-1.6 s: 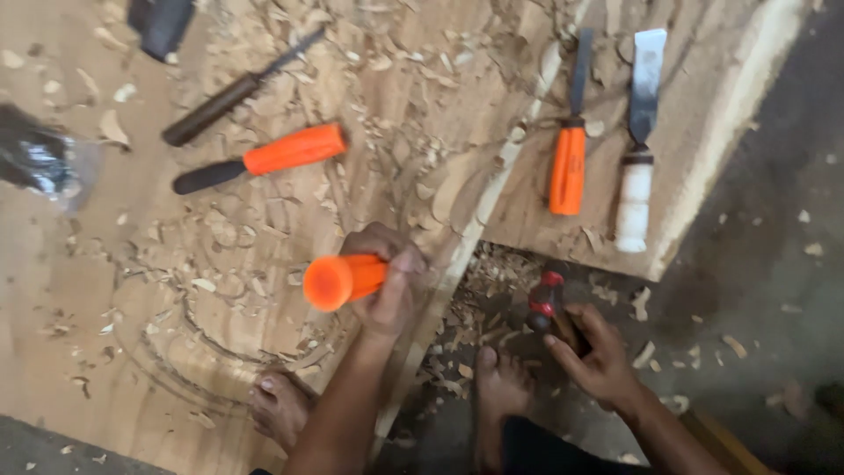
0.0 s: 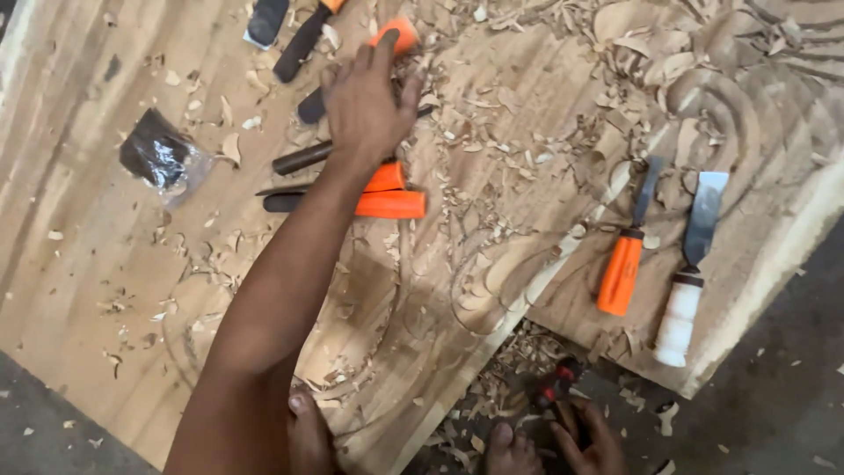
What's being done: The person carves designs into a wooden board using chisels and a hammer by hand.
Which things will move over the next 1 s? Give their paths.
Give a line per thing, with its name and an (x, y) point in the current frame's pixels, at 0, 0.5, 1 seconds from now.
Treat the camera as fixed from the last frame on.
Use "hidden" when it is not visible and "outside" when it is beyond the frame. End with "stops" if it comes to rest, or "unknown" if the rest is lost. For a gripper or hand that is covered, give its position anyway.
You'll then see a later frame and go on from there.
red and black hammer with wooden handle: (561, 393) (553, 399) (549, 409)

